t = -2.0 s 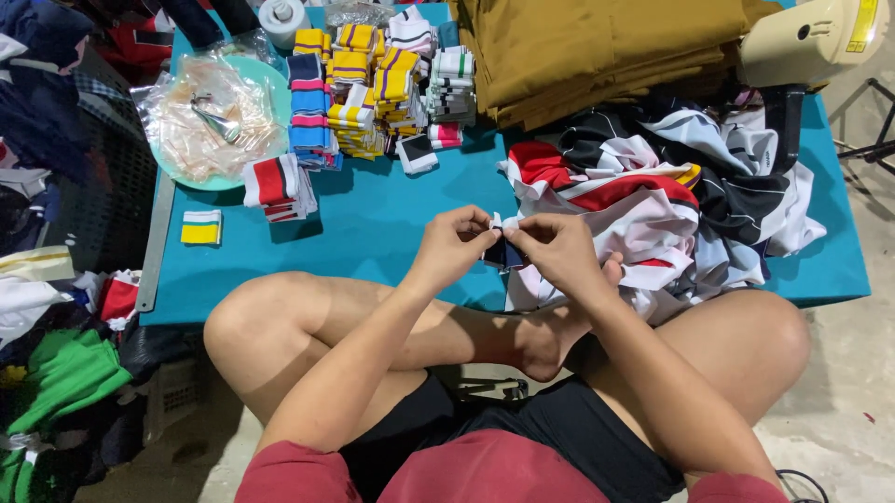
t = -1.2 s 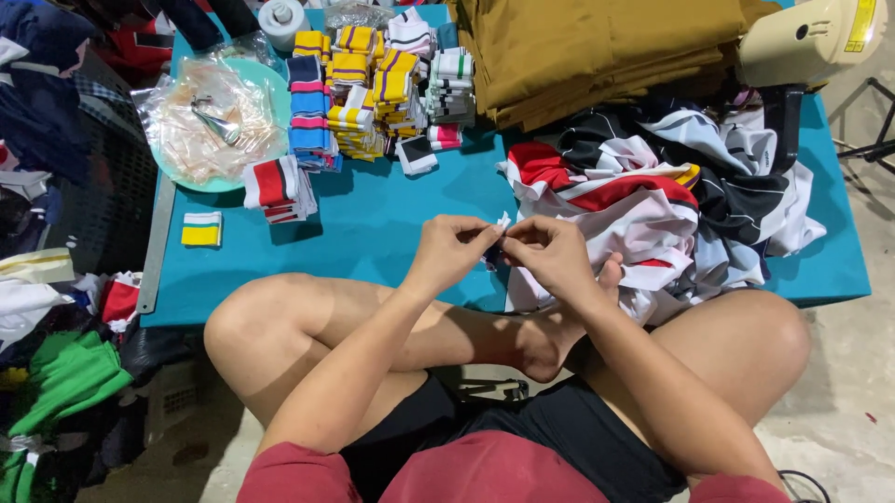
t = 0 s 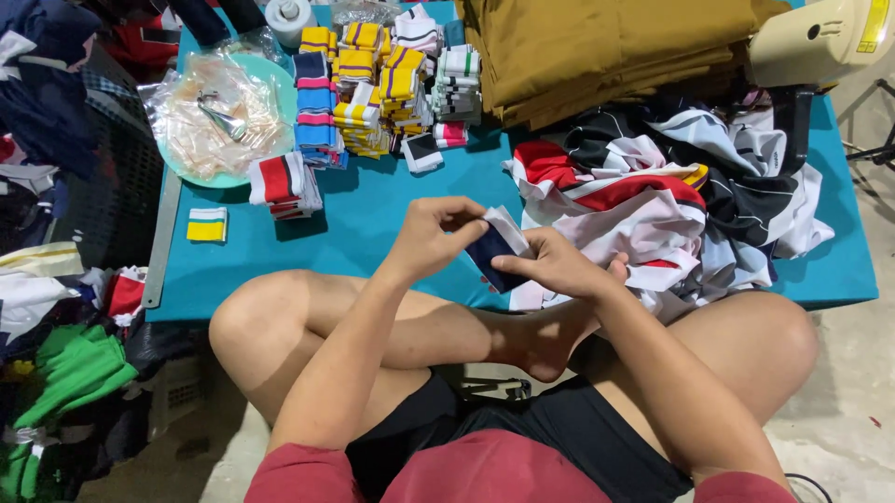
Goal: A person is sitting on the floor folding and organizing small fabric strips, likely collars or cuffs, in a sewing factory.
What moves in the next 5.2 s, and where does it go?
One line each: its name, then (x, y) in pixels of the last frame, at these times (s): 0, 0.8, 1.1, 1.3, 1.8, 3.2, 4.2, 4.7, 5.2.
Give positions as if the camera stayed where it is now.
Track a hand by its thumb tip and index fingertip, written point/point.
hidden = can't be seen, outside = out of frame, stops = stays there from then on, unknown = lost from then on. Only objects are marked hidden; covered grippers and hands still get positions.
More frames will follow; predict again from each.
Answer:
navy and white fabric strip: (498, 251) (497, 207) (499, 210) (502, 227) (504, 238) (499, 256) (510, 218) (501, 231) (504, 234)
left hand: (480, 221)/(493, 218) (454, 194)/(458, 195) (456, 198)/(460, 200) (478, 217)/(482, 218) (493, 229)/(496, 228) (476, 262)/(500, 246) (499, 213)/(497, 212) (501, 226)/(499, 222) (503, 228)/(508, 207)
right hand: (486, 264)/(489, 271) (534, 209)/(532, 222) (535, 210)/(538, 213) (525, 220)/(531, 216) (508, 227)/(510, 225) (513, 272)/(508, 262) (528, 227)/(531, 216) (506, 225)/(501, 223) (517, 227)/(516, 221)

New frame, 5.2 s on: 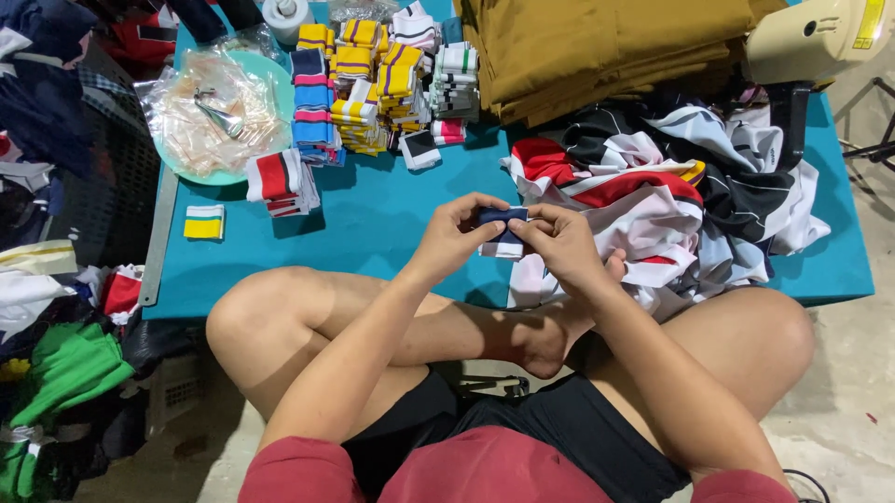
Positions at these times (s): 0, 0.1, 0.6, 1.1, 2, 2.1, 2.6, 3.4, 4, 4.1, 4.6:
navy and white fabric strip: (502, 231) (502, 227) (513, 218) (508, 219) (415, 215) (416, 214) (405, 173) (292, 35) (295, 72) (294, 76) (294, 66)
left hand: (501, 225)/(506, 203) (500, 224)/(502, 192) (521, 245)/(516, 183) (498, 217)/(492, 193) (316, 159)/(329, 158) (311, 157)/(322, 156) (283, 140)/(289, 137) (307, 79)/(307, 80) (310, 92)/(294, 74) (314, 93)/(304, 79) (316, 89)/(312, 84)
right hand: (515, 224)/(515, 218) (516, 222)/(517, 217) (525, 212)/(523, 208) (522, 214)/(519, 208) (428, 206)/(424, 204) (426, 208)/(424, 208) (409, 164)/(411, 157) (280, 12)/(296, 22) (293, 61)/(299, 66) (296, 67)/(298, 66) (301, 65)/(306, 69)

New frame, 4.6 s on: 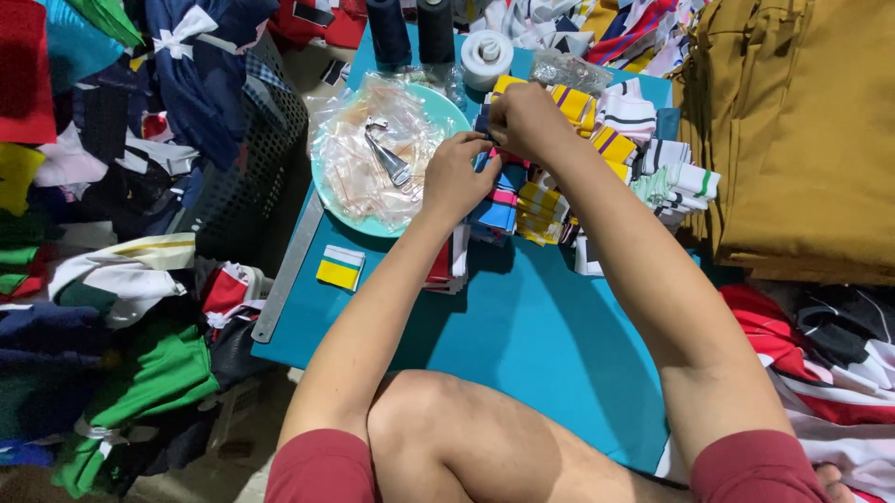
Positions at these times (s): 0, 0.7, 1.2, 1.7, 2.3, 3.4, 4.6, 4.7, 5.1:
navy and white fabric strip: (485, 126) (502, 135) (518, 143) stops
navy and white fabric strip: hidden hidden hidden (795, 399) outside (677, 361) (718, 486) (697, 470) (669, 381)
left hand: (500, 156)/(492, 146) (605, 170)/(594, 172) (718, 450)/(717, 433) (843, 364)/(855, 373) (722, 420)/(713, 404) (654, 337)/(678, 334) outside/(688, 502) outside (669, 472)/(706, 469)
right hand: (489, 124)/(492, 128) (649, 295)/(641, 277) (783, 435)/(795, 396) (785, 415)/(787, 416) outside (792, 424)/(776, 400) outside (752, 486)/(737, 502) (721, 385)/(696, 372)

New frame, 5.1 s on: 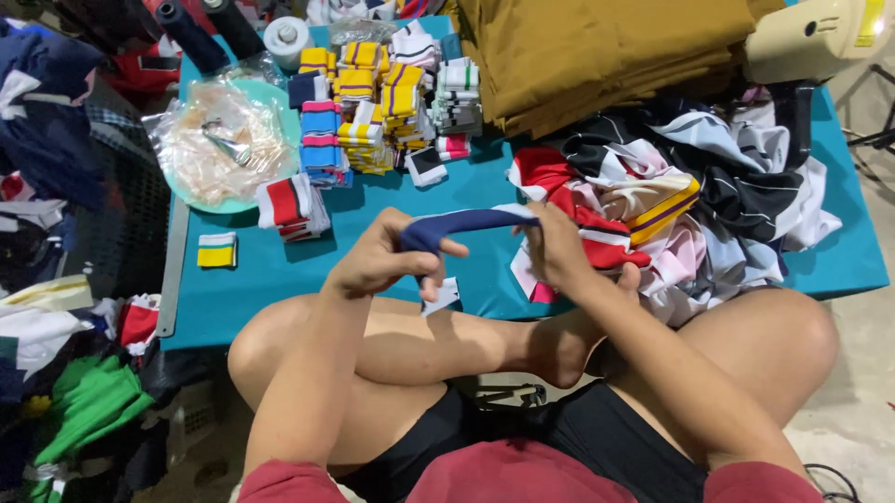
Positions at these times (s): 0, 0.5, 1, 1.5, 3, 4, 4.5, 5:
navy and white fabric strip: (461, 222) (450, 263) (523, 217) (542, 261) (502, 235) (517, 253) (534, 238) (532, 240)
left hand: (438, 266)/(458, 252) (438, 212)/(478, 240) (457, 231)/(462, 230) (515, 308)/(546, 276) (498, 218)/(505, 227) (496, 222)/(487, 223) (498, 224)/(486, 227) (493, 216)/(518, 215)
right hand: (525, 222)/(517, 224) (476, 279)/(467, 289) (609, 181)/(594, 194) (595, 201)/(595, 190) (500, 263)/(496, 250) (534, 244)/(529, 235) (547, 240)/(533, 229) (531, 257)/(512, 227)

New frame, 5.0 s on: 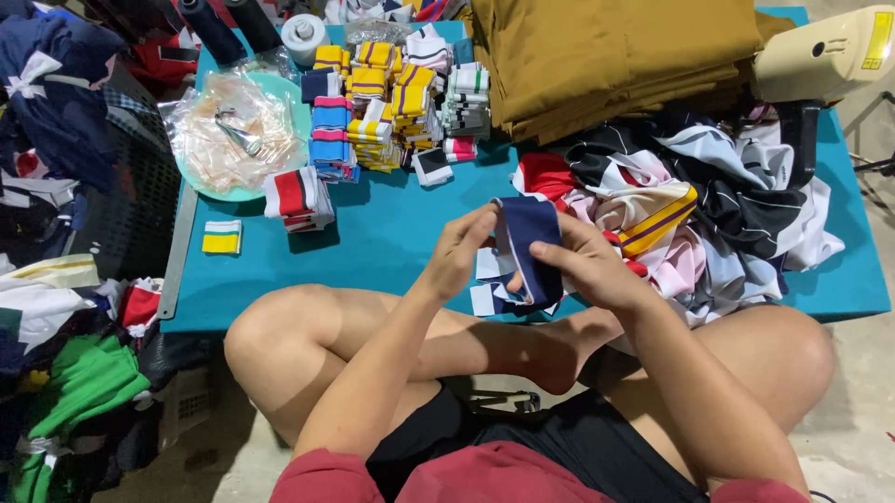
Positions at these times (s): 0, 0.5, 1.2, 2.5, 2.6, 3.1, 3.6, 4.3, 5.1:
navy and white fabric strip: (529, 240) (495, 247) (441, 223) (498, 266) (491, 274) (485, 264) (486, 266) (477, 256) (476, 259)
left hand: (492, 216)/(517, 216) (471, 216)/(493, 222) (337, 176)/(360, 165) (516, 275)/(514, 253) (500, 274)/(498, 274) (483, 254)/(472, 241) (504, 261)/(503, 246) (472, 243)/(474, 214) (449, 224)/(449, 206)
right hand: (526, 255)/(508, 225) (480, 259)/(486, 199) (522, 318)/(514, 312) (524, 270)/(517, 275) (527, 277)/(523, 281) (525, 262)/(523, 263) (517, 266)/(503, 260) (551, 219)/(544, 220) (531, 226)/(528, 218)

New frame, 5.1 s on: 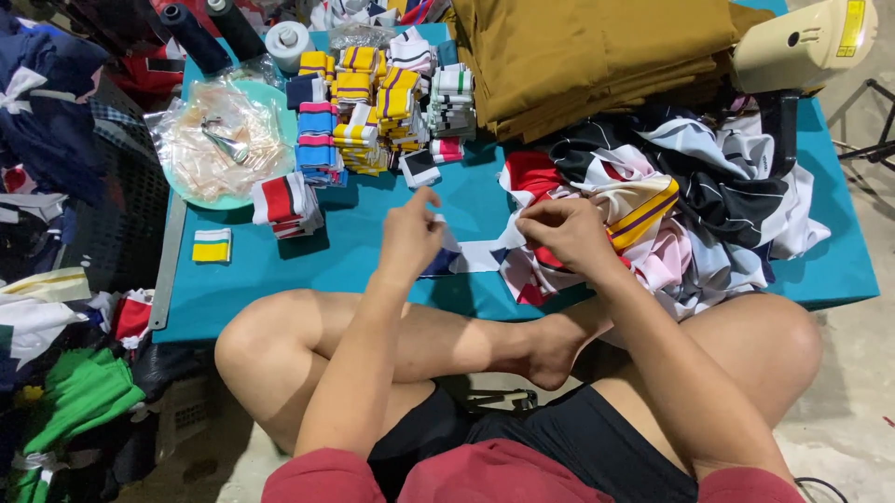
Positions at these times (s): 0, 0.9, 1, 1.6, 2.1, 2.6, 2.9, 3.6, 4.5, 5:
navy and white fabric strip: (464, 257) (475, 250) (479, 251) (478, 256) (482, 246) (474, 254) (471, 254) (475, 260) (444, 246) (440, 246)
left hand: (438, 224)/(437, 205) (480, 229)/(476, 213) (482, 232)/(482, 214) (487, 236)/(481, 217) (501, 230)/(497, 211) (491, 231)/(482, 222) (493, 236)/(490, 232) (475, 228)/(469, 224) (397, 174)/(396, 180) (369, 164)/(370, 173)
right hand: (518, 223)/(514, 214) (493, 233)/(490, 227) (495, 233)/(491, 227) (498, 225)/(492, 230) (518, 224)/(510, 228) (512, 231)/(489, 227) (540, 256)/(539, 231) (492, 268)/(477, 255) (496, 287)/(491, 285) (502, 313)/(497, 319)

